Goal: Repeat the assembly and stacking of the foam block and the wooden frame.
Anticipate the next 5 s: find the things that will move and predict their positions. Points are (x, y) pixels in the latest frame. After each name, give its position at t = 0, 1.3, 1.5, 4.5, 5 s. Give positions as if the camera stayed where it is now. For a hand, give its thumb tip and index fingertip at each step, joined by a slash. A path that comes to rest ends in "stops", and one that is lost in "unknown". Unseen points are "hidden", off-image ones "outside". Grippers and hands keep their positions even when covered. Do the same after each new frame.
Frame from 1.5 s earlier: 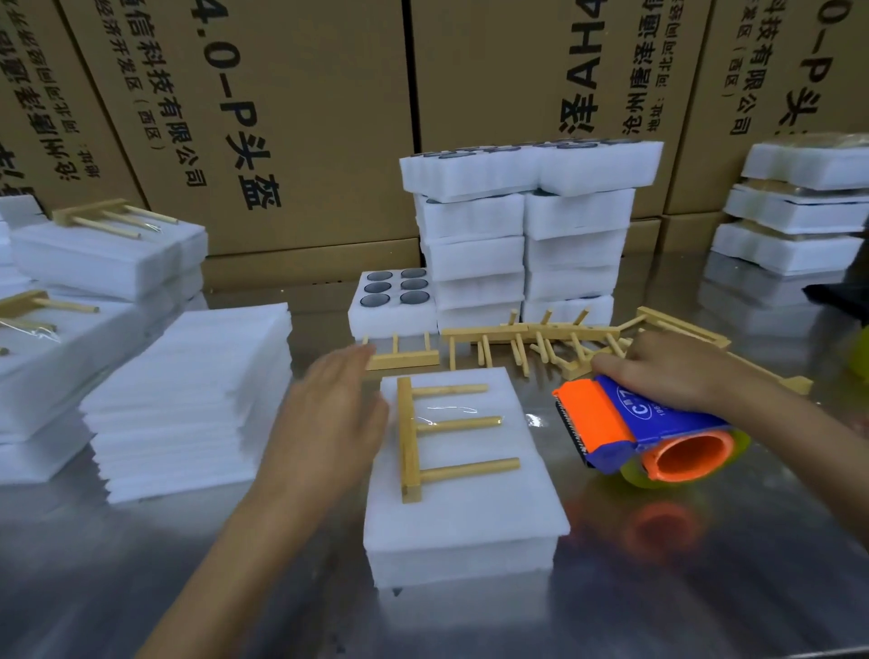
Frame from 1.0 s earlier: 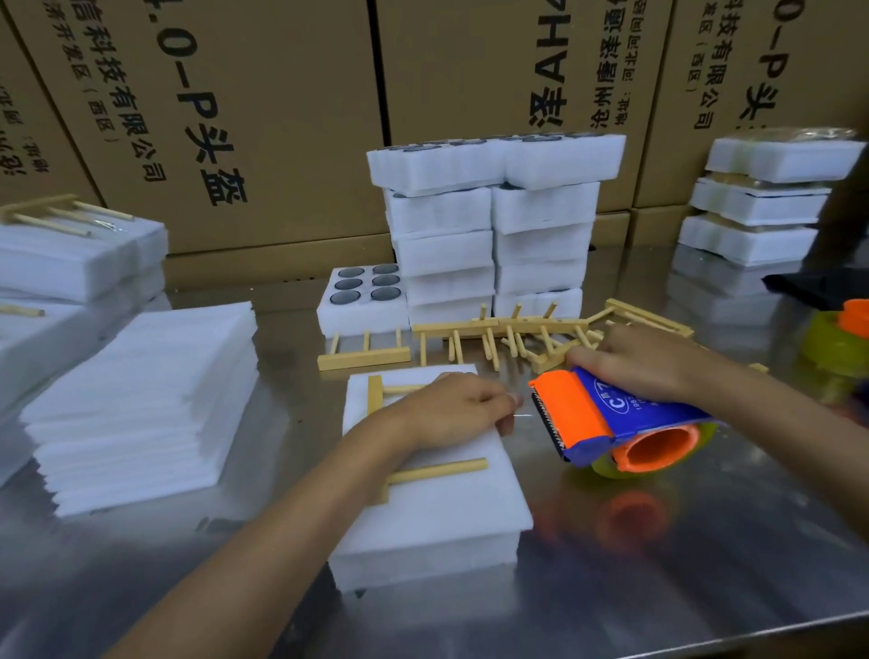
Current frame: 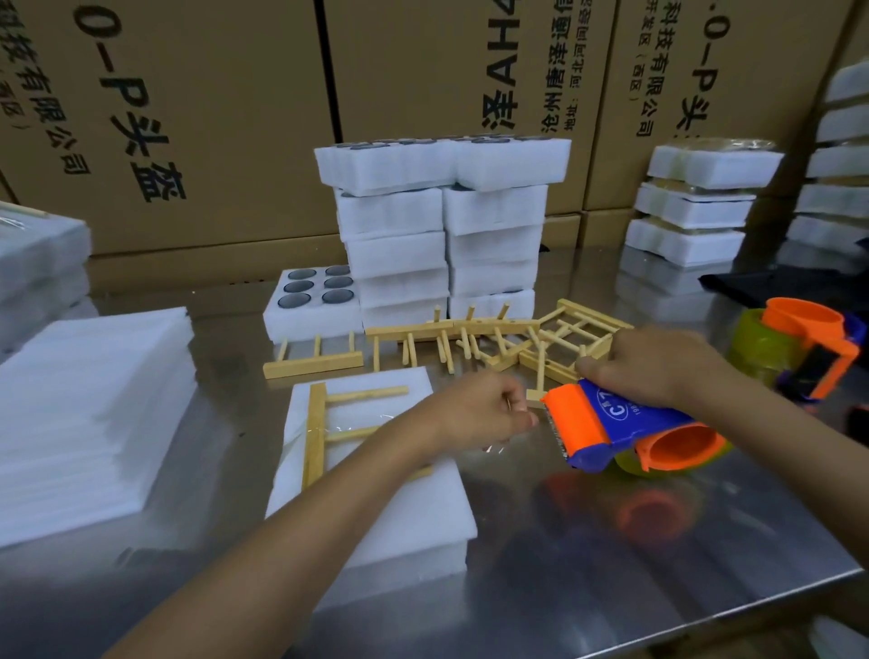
blue and orange tape dispenser: (635, 427) (670, 459) stops
foam block with taped wooden frame: (373, 482) (373, 482) (373, 482) outside outside
left hand: (539, 414)/(519, 421) (511, 385)/(534, 395) (497, 380)/(509, 365) unknown
right hand: (568, 352)/(613, 371) (548, 397)/(555, 353) (535, 425)/(522, 384) outside (251, 295)/(249, 291)

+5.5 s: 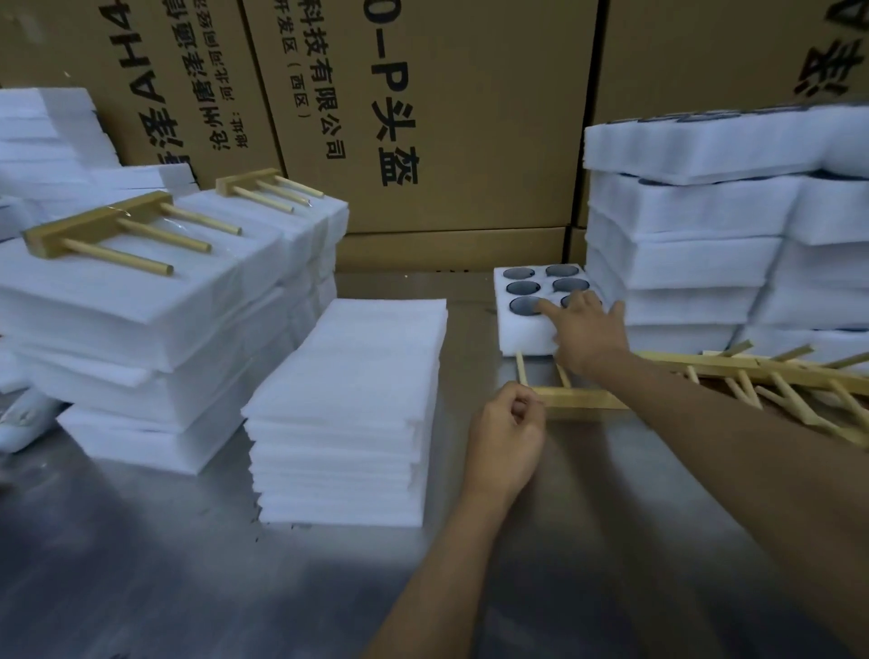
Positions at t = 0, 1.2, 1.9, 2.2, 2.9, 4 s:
foam block holding six cups: (543, 308) (641, 487) (650, 495) (653, 498) (650, 530) (657, 532)
thin white foam sheet: (356, 357) (356, 357) (341, 379) (559, 397) (655, 465) (667, 469)
wooden frame with three pegs: (699, 371) (699, 371) (699, 371) (699, 371) (718, 375) (655, 459)
left hand: (531, 402)/(543, 408) (546, 418)/(547, 391) unknown
right hand: (558, 344)/(537, 303) (635, 572)/(589, 474) (428, 411)/(406, 375) (676, 456)/(637, 408) (754, 415)/(748, 418) (682, 399)/(695, 377)

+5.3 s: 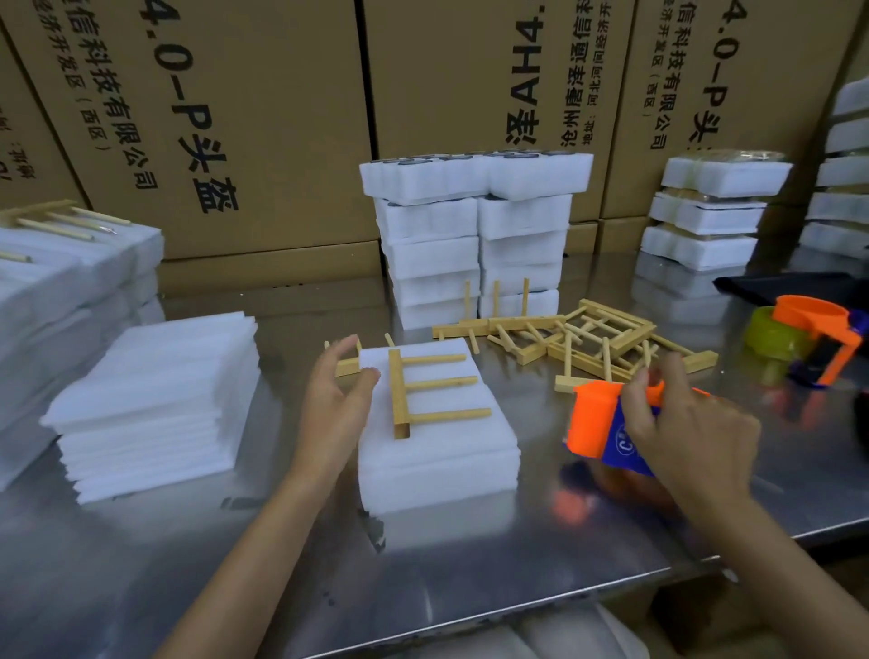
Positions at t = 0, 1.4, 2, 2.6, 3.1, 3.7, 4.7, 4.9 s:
blue and orange tape dispenser: (631, 428) (602, 358) (596, 370) (596, 365) (596, 362) (595, 364) (640, 377) (635, 381)
left hand: (372, 364)/(368, 334) (224, 310)/(228, 314) (274, 378)/(261, 389) (284, 344)/(271, 355) (295, 381)/(281, 390) (346, 421)/(334, 378) (504, 360)/(497, 373) (525, 362)/(513, 380)
right hand: (647, 374)/(664, 388) (555, 291)/(577, 324) (560, 312)/(560, 337) unknown

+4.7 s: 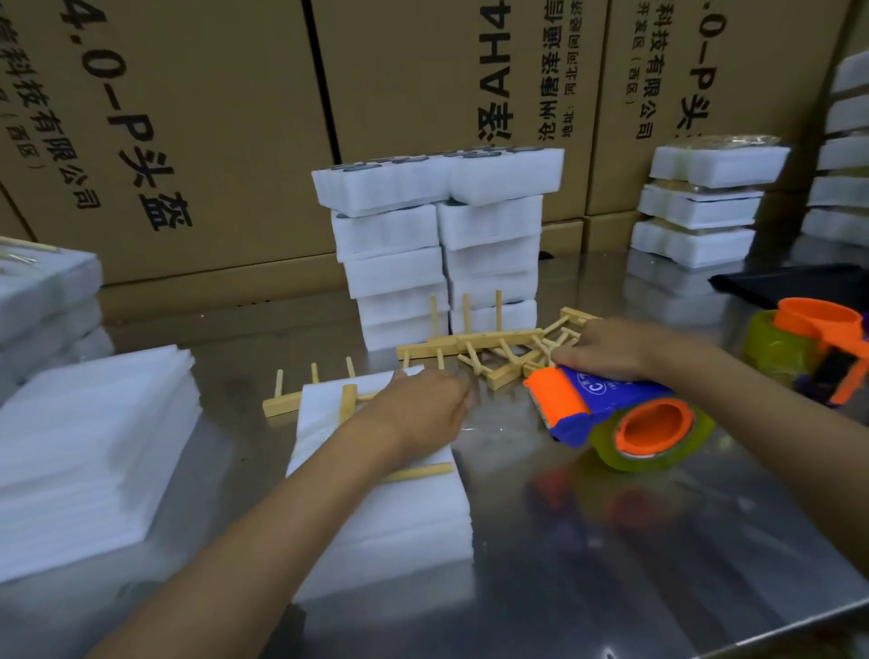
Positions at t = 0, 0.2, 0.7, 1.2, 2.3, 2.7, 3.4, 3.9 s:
blue and orange tape dispenser: (618, 412) (613, 417) (577, 429) (615, 420) (628, 472) stops
foam block holding six cups: (387, 510) (387, 510) (387, 510) (387, 510) (374, 503) (300, 404) (180, 272) (150, 340)
thin white foam sheet: (380, 459) (380, 459) (380, 459) (380, 459) (368, 457) (293, 391) (168, 262) (146, 331)
wooden frame with three pegs: (373, 432) (373, 432) (373, 432) (373, 432) (365, 441) (292, 379) (161, 264) (133, 330)
left hand: (462, 394)/(456, 409) (488, 394)/(475, 415) (498, 418)/(489, 420) (494, 392)/(495, 403) (303, 426)/(325, 446) (249, 373)/(273, 355) (263, 381)/(284, 379) (263, 381)/(288, 375)
right hand: (541, 347)/(577, 368) (537, 349)/(575, 368) (514, 374)/(541, 369) (571, 355)/(600, 385) (418, 443)/(418, 441) (338, 411)/(363, 351) (196, 268)/(228, 239) (193, 305)/(205, 313)

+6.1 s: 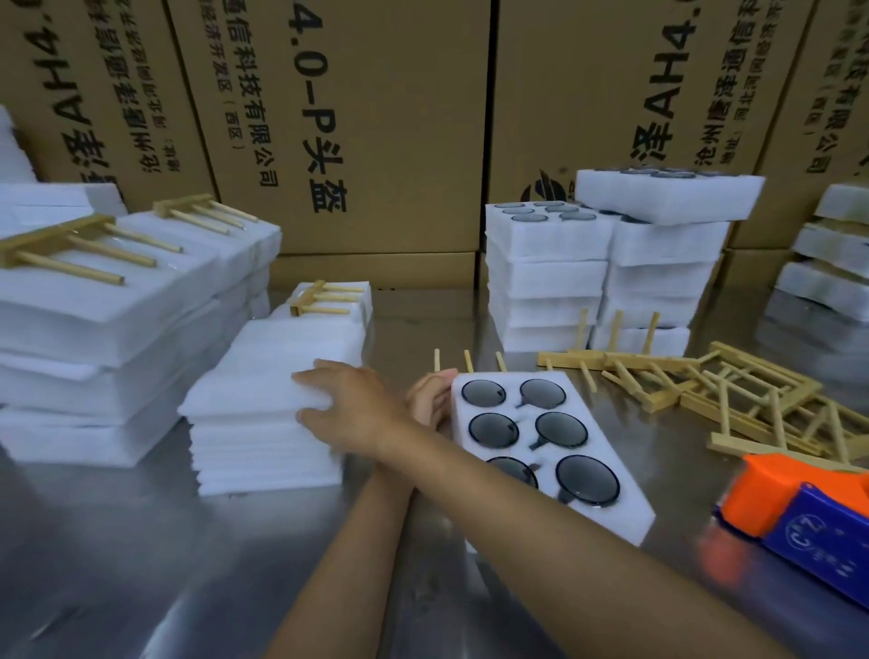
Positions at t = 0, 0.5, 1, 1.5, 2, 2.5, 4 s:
blue and orange tape dispenser: (801, 516) (801, 516) (801, 516) (801, 516) (801, 516) (801, 516) outside
foam block holding six cups: hidden (543, 466) (549, 494) (548, 485) (546, 489) (554, 489) (599, 514)
thin white foam sheet: (274, 367) (432, 356) (543, 438) (542, 441) (542, 448) (552, 445) (579, 455)
wooden frame with three pegs: (467, 363) (467, 363) (467, 363) (450, 364) (456, 367) (492, 341) (543, 423)
right hand: (295, 409)/(295, 365) (498, 386)/(470, 359) (555, 349)/(553, 371) (491, 363)/(499, 375) (491, 370)/(503, 380) (495, 345)/(513, 336) (812, 467)/outside

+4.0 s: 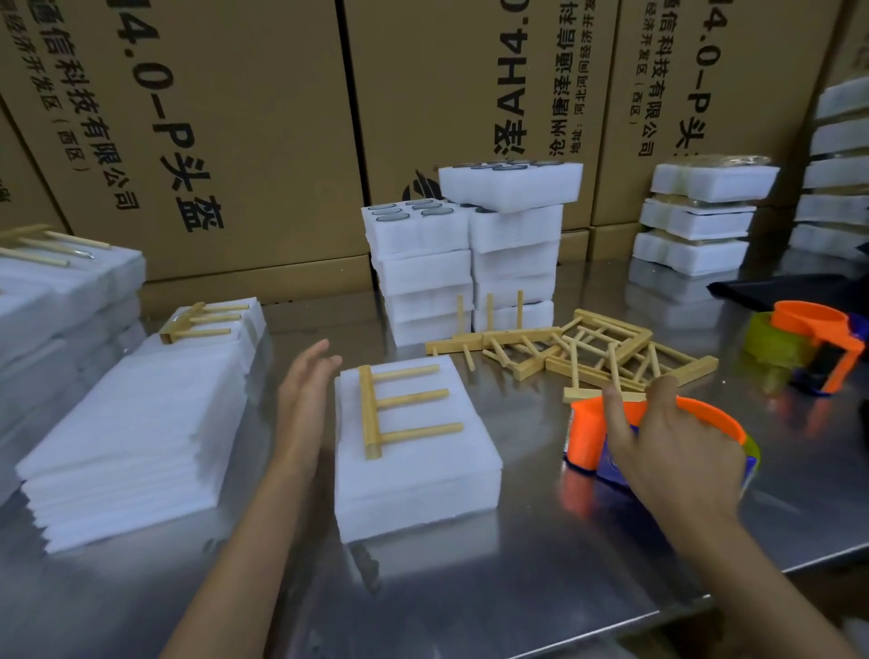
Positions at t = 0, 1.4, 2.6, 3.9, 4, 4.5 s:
blue and orange tape dispenser: (659, 442) (536, 388) (532, 382) (589, 386) (588, 397) (590, 398)
left hand: (339, 358)/(336, 340) (466, 361)/(503, 361) (461, 359)/(486, 355) (279, 423)/(250, 386) (303, 444)/(280, 402) (395, 346)/(409, 320)
right hand: (614, 402)/(657, 422) (589, 295)/(558, 333) (547, 301)/(541, 334) (523, 342)/(563, 349) (523, 348)/(564, 360) (527, 347)/(566, 361)

